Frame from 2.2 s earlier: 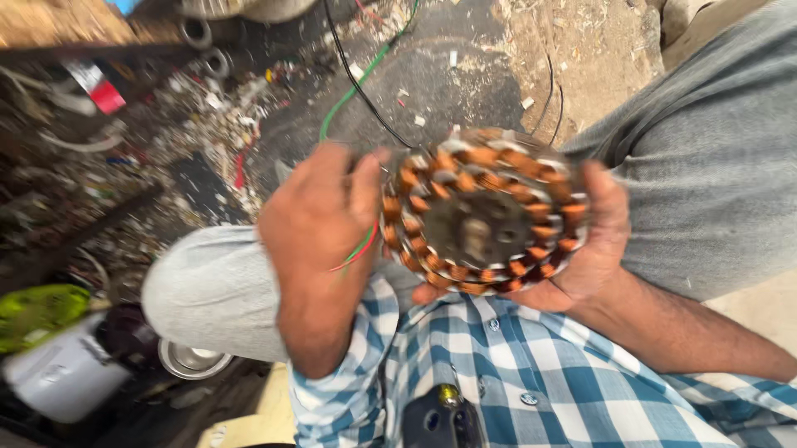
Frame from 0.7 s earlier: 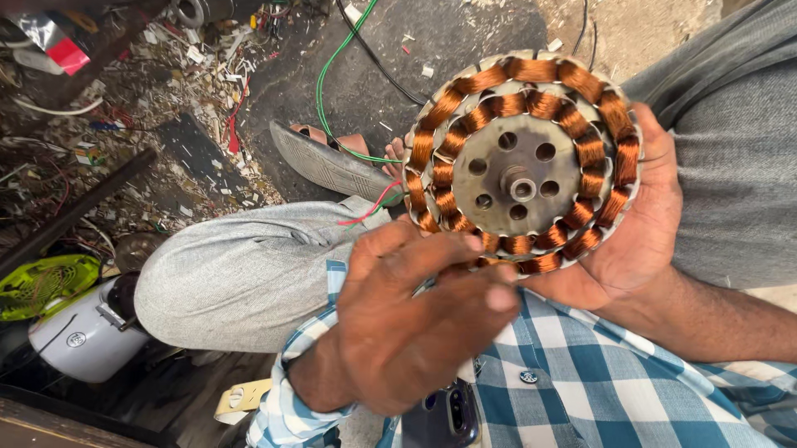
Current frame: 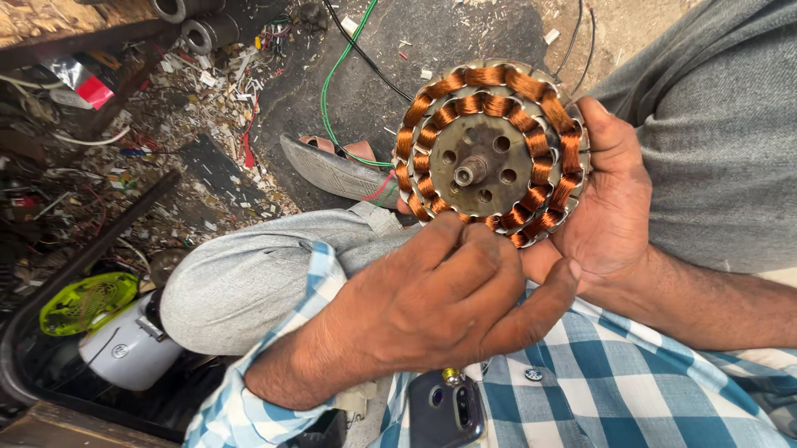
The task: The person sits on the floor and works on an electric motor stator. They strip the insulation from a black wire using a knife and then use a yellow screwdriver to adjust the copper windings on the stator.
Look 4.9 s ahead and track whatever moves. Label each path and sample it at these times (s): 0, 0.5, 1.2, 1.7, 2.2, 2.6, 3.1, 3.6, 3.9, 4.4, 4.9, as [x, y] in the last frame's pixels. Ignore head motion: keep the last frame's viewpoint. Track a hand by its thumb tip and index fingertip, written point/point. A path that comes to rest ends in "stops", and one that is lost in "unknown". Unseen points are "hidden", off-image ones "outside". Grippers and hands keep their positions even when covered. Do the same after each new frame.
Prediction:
copper-wound motor stator: [491, 157] [511, 153] [498, 161] [512, 155] [490, 190] [536, 142] [481, 180] [477, 197] [486, 191] [483, 182] [486, 182]
yellow screwdriver: [452, 376] [452, 376] [452, 376] [452, 376] hidden hidden hidden hidden [344, 417] [412, 386] [419, 356]
left hand: [527, 301]/[563, 271] [485, 281]/[507, 255] [487, 269]/[492, 260] [455, 348]/[467, 319] [402, 444]/[441, 403] [415, 444]/[434, 423] outside outside [396, 438]/[385, 379] [470, 329]/[451, 331] [481, 308]/[453, 323]
right hand: [598, 102]/[536, 131] [616, 95]/[509, 124] [593, 103]/[526, 132] [625, 94]/[491, 119] [599, 130]/[461, 140] [512, 153]/[465, 171] [582, 127]/[453, 150] [590, 134]/[440, 148] [603, 129]/[459, 145] [598, 127]/[472, 138] [602, 126]/[483, 147]

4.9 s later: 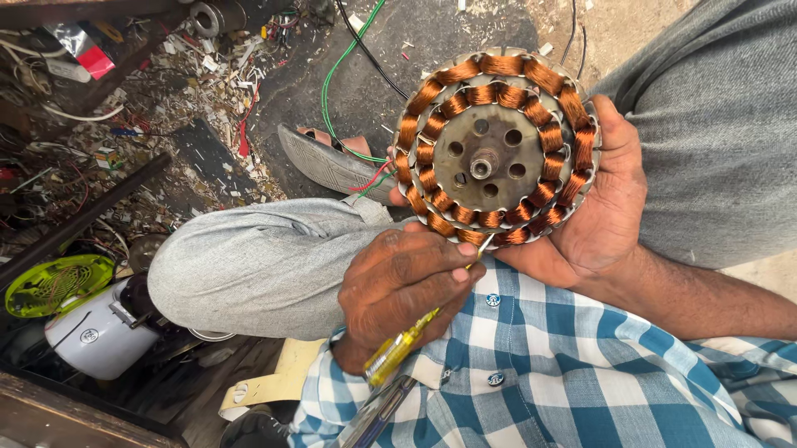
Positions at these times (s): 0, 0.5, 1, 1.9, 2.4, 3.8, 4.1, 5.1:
copper-wound motor stator: [496, 149] [498, 147] [495, 136] [499, 123] [506, 127] stops
yellow screwdriver: [417, 330] [388, 305] [462, 265] [467, 242] [436, 201] [418, 270] [410, 252] [315, 259]
left hand: [487, 270]/[464, 276] [460, 283]/[424, 273] [476, 254]/[464, 232] [475, 237]/[467, 212] [444, 232]/[447, 231] [454, 215]/[428, 233] [452, 213]/[422, 222] [338, 244]/[358, 252]
right hand: [605, 99]/[496, 113] [607, 97]/[493, 108] [612, 97]/[507, 119] [614, 109]/[522, 129] [621, 100]/[517, 124] [620, 102]/[519, 131] [619, 99]/[510, 116] [625, 86]/[503, 101]

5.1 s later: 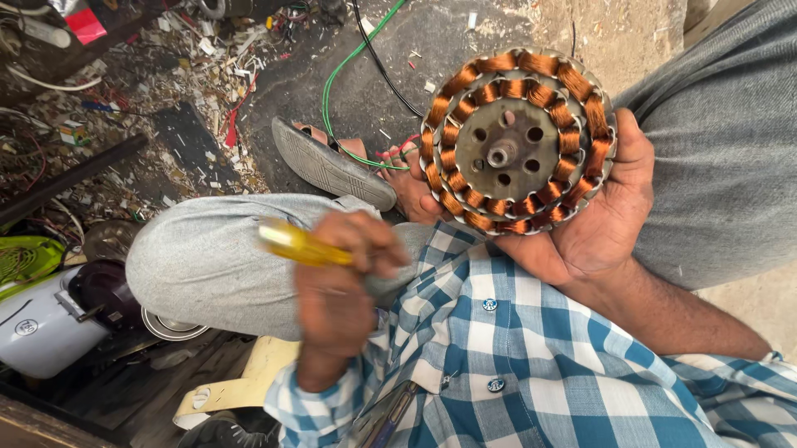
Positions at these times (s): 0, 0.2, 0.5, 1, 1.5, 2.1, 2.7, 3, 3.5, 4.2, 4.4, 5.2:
copper-wound motor stator: [517, 142] [514, 147] [517, 145] [488, 158] [484, 157] [490, 151] [491, 149] [490, 144] [496, 147] [497, 148] [498, 149] [506, 148]
yellow screwdriver: [324, 253] [331, 168] [355, 145] [313, 73] stops
left hand: [348, 240]/[363, 251] [350, 180]/[334, 193] [364, 148]/[330, 142] [472, 260]/[497, 253] [473, 253]/[486, 248] [469, 251]/[482, 238] [472, 237]/[489, 218] [471, 249]/[484, 232] [465, 253]/[472, 241] [461, 244]/[473, 234] [465, 255]/[477, 252] [469, 268]/[494, 247]
right hand: [631, 118]/[518, 119] [626, 116]/[515, 114] [630, 110]/[501, 93] [583, 118]/[498, 138] [577, 119]/[498, 146] [586, 119]/[501, 133] [590, 116]/[495, 123] [591, 109]/[505, 128] [597, 112]/[504, 116] [601, 112]/[502, 116] [602, 117]/[501, 112] [618, 127]/[518, 114]

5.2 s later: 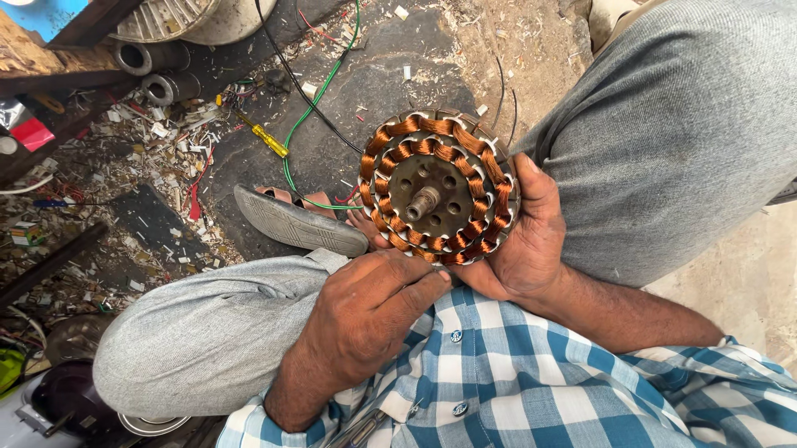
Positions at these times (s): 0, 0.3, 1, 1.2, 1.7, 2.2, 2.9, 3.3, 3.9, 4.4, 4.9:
left hand: [427, 299]/[443, 276] [420, 295]/[445, 272] [428, 294]/[435, 275] [422, 293]/[436, 273] [423, 284]/[438, 268] [418, 272]/[423, 259] [435, 272]/[421, 258] [431, 266]/[407, 262] [417, 283]/[396, 256] [429, 274]/[423, 266] [430, 277]/[425, 273]
right hand: [524, 156]/[441, 158] [532, 159]/[440, 159] [526, 157]/[454, 171] [528, 160]/[449, 171] [524, 158]/[463, 196] [518, 159]/[442, 171] [515, 155]/[441, 172] [520, 154]/[444, 169] [522, 150]/[446, 167] [516, 151]/[443, 174] [515, 151]/[439, 163]

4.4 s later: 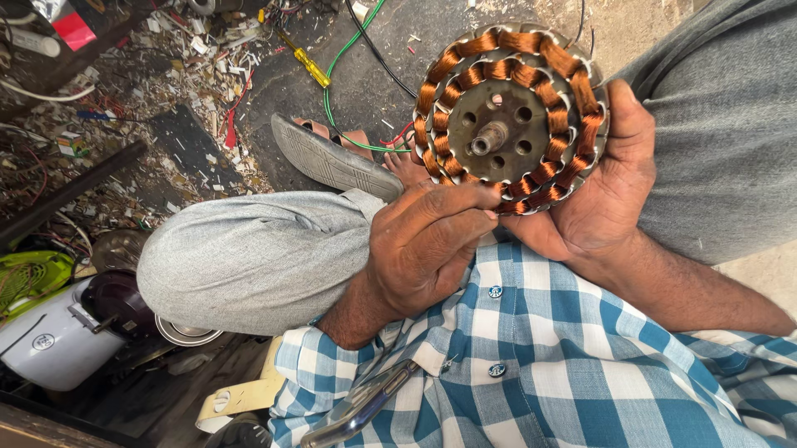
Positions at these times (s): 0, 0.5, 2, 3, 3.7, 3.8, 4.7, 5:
copper-wound motor stator: [511, 119] [513, 124] [511, 125] [512, 127] [522, 132] [521, 130] [517, 141] [524, 153]
left hand: [494, 228]/[492, 217] [495, 231]/[493, 226] [491, 221]/[495, 200] [482, 240]/[466, 214] [492, 238]/[467, 229] [488, 231]/[461, 220] [495, 252]/[506, 232] [503, 260]/[499, 238]
right hand: [626, 89]/[529, 111] [626, 89]/[527, 97] [623, 90]/[524, 104] [624, 87]/[516, 90] [641, 91]/[525, 79] [638, 89]/[528, 86] [643, 102]/[531, 96] [643, 103]/[532, 101]

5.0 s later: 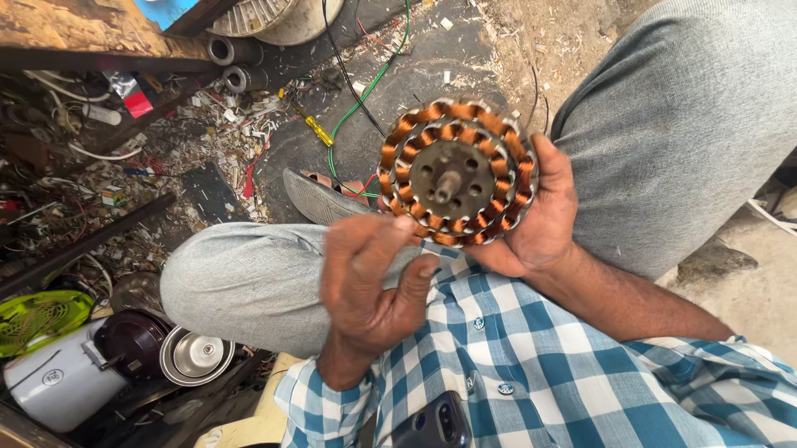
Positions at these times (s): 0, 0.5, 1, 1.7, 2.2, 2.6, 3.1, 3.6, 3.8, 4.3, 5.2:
copper-wound motor stator: [457, 173] [445, 184] [450, 182] [445, 205] [444, 202] [441, 196] [440, 192] [442, 189] [441, 188] [438, 190] [453, 178]
left hand: [440, 252]/[423, 225] [477, 211]/[469, 181] [503, 200]/[511, 165] [486, 183]/[488, 170] [479, 204]/[475, 185] [460, 203]/[450, 180] [457, 197]/[450, 183] [412, 208]/[397, 187] [442, 212]/[441, 182] [436, 203]/[427, 193] [497, 245]/[388, 104]
right hand: [539, 133]/[456, 133] [519, 152]/[453, 146] [501, 164]/[438, 157] [498, 171]/[468, 125] [494, 170]/[472, 124] [503, 166]/[491, 118] [498, 173]/[443, 160] [502, 174]/[442, 162] [499, 171]/[440, 161] [494, 170]/[434, 166] [565, 158]/[461, 181]

